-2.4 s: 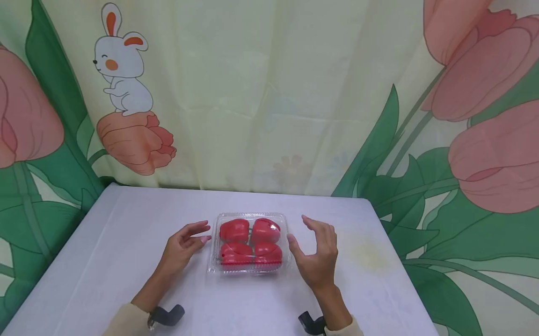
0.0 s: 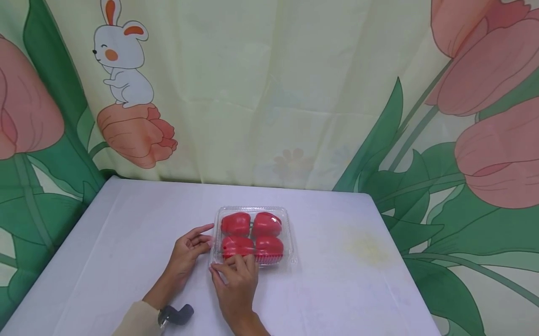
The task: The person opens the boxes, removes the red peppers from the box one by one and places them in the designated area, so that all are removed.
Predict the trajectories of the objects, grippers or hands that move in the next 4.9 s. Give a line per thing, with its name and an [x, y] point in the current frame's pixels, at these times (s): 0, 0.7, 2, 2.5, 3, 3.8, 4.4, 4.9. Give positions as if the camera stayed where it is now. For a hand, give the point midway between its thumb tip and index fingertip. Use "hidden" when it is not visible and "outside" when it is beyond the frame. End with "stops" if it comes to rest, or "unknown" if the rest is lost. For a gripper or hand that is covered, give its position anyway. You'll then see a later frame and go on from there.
clear plastic clamshell box: [253, 238] [253, 235] [253, 229] [253, 226] [255, 225] [256, 222] stops
right hand: [213, 264] [217, 248] [228, 202] [237, 186] [257, 180] [292, 173] [302, 170] [302, 169]

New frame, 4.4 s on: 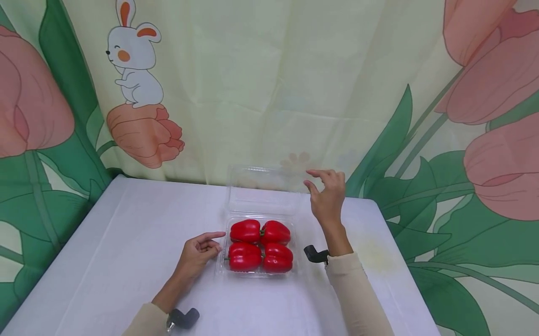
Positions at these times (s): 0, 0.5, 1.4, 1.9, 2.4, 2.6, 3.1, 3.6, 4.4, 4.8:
right hand: [309, 175] [309, 174] [303, 183] [299, 192] [297, 197] [297, 199] [295, 204] [297, 203] [285, 217] [281, 232]

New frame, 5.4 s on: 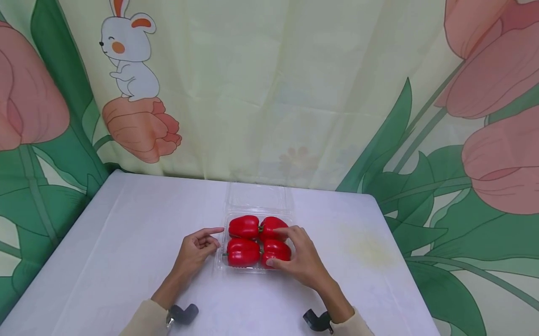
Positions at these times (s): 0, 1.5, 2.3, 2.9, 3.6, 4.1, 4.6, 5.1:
red bell pepper: [276, 252] [284, 244] [304, 231] [313, 226] stops
right hand: [272, 248] [281, 244] [300, 230] [312, 224] [313, 224] [312, 226] [313, 225] [317, 223]

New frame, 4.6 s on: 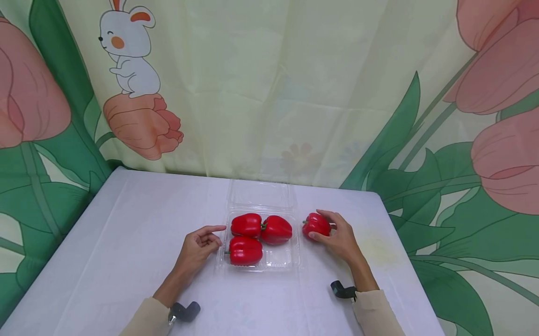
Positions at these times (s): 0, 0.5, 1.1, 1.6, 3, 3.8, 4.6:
red bell pepper: [276, 230] [276, 230] [276, 230] [276, 230] [278, 229] [277, 230] [290, 225]
right hand: [316, 223] [320, 221] [317, 216] [307, 220] [276, 229] [275, 230] [289, 225]

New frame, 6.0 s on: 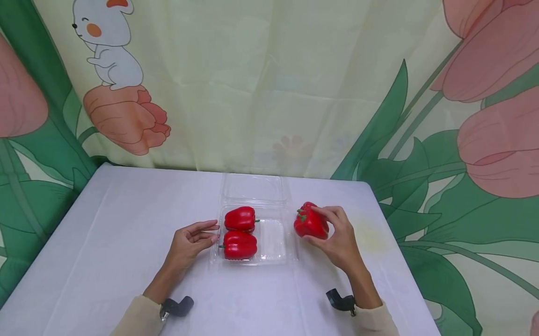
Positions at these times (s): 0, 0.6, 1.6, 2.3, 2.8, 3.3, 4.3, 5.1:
red bell pepper: [311, 225] [316, 235] [314, 242] stops
right hand: [311, 224] [317, 233] [313, 240] [313, 236] [308, 226] [293, 219] [262, 217] [244, 232]

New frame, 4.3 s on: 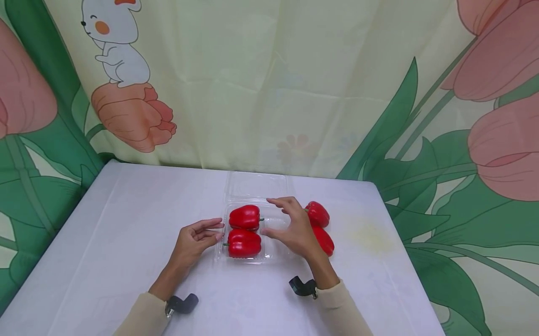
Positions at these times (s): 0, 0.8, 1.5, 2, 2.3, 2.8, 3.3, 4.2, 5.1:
red bell pepper: [244, 244] [244, 244] [244, 243] [243, 243] [243, 242] [245, 240] [249, 237] [266, 225] [291, 217]
right hand: [267, 216] [249, 231] [241, 239] [239, 242] [239, 242] [241, 238] [246, 235] [265, 222] [292, 215]

